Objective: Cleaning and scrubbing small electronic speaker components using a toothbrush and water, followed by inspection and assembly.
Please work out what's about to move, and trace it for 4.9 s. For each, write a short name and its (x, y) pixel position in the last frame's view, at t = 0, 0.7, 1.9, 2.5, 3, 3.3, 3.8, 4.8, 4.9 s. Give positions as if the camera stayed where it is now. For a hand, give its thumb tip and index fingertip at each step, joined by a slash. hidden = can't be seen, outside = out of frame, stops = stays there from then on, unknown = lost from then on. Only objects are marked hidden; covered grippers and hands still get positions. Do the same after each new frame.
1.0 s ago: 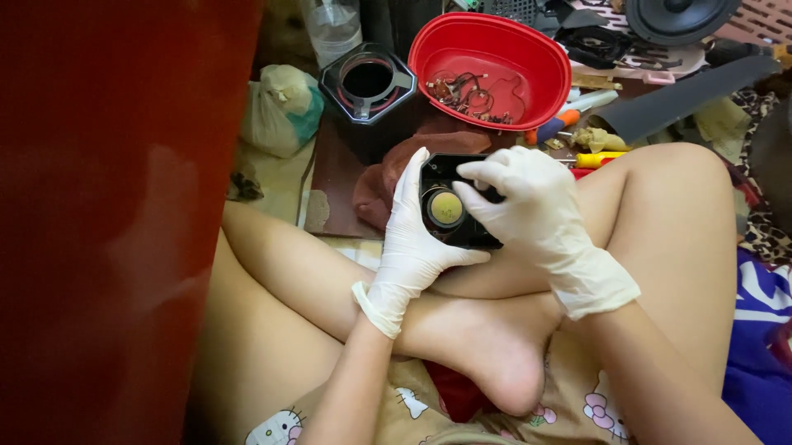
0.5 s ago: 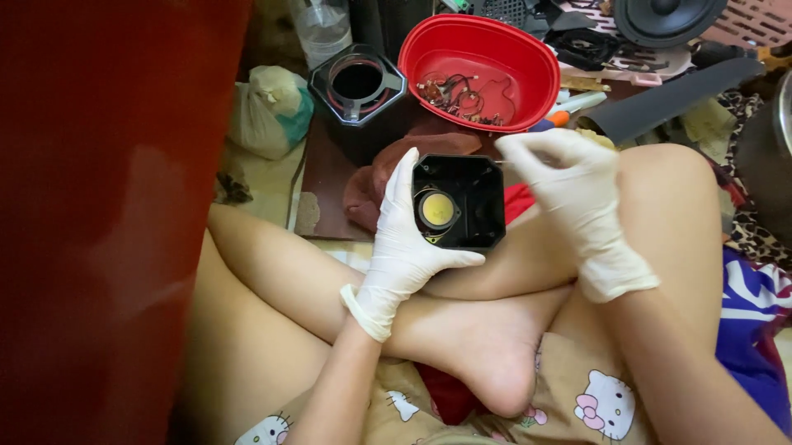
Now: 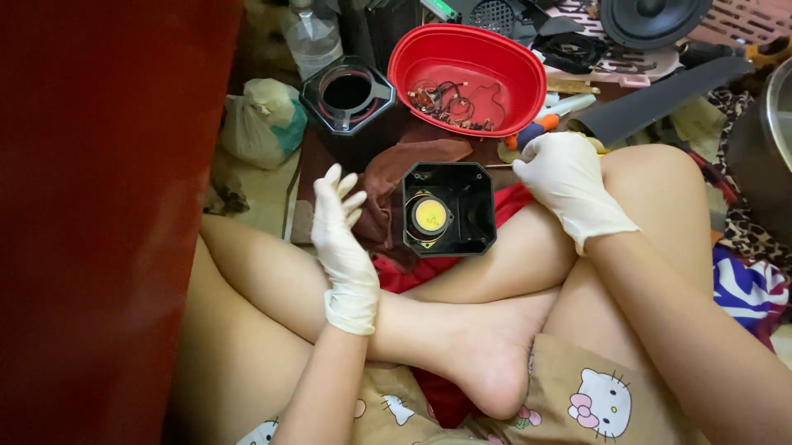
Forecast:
yellow and red screwdriver: (510, 164) (506, 161) (510, 166) (503, 151) (493, 136) (487, 148) (453, 169) (473, 160) (471, 160)
left hand: (324, 186)/(333, 165) (313, 189)/(340, 180) (323, 186)/(345, 182) (342, 179)/(344, 173) (365, 177)/(358, 166) (376, 186)/(376, 184) (374, 180)/(394, 222) (379, 180)/(404, 198) (381, 181)/(405, 200)
right hand: (517, 164)/(524, 164) (527, 167)/(531, 160) (527, 150)/(531, 144) (515, 161)/(513, 154) (497, 123)/(477, 129) (481, 132)/(456, 140) (432, 160)/(412, 173) (441, 161)/(436, 164) (444, 163)/(441, 164)

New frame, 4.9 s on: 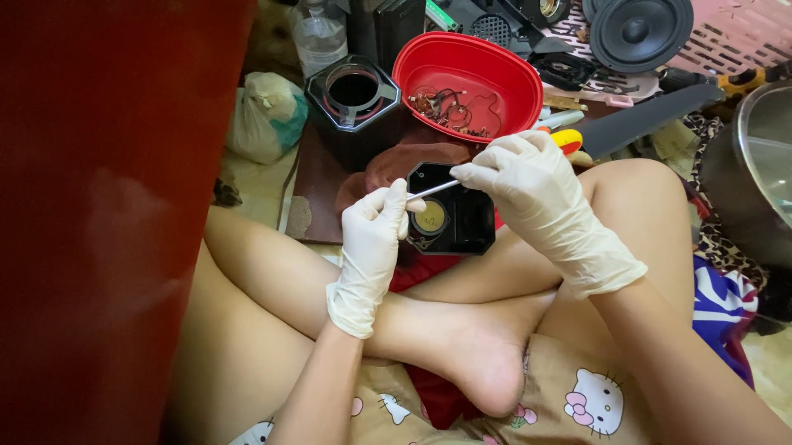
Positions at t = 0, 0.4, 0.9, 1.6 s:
yellow and red screwdriver: (495, 167) (507, 156) (516, 168) (540, 156)
left hand: (402, 183)/(422, 203) (398, 188)/(421, 207) (399, 188)/(421, 209) (359, 115)/(395, 144)
right hand: (465, 170)/(460, 170) (504, 159)/(599, 68) (587, 122)/(536, 130) (615, 138)/(570, 143)

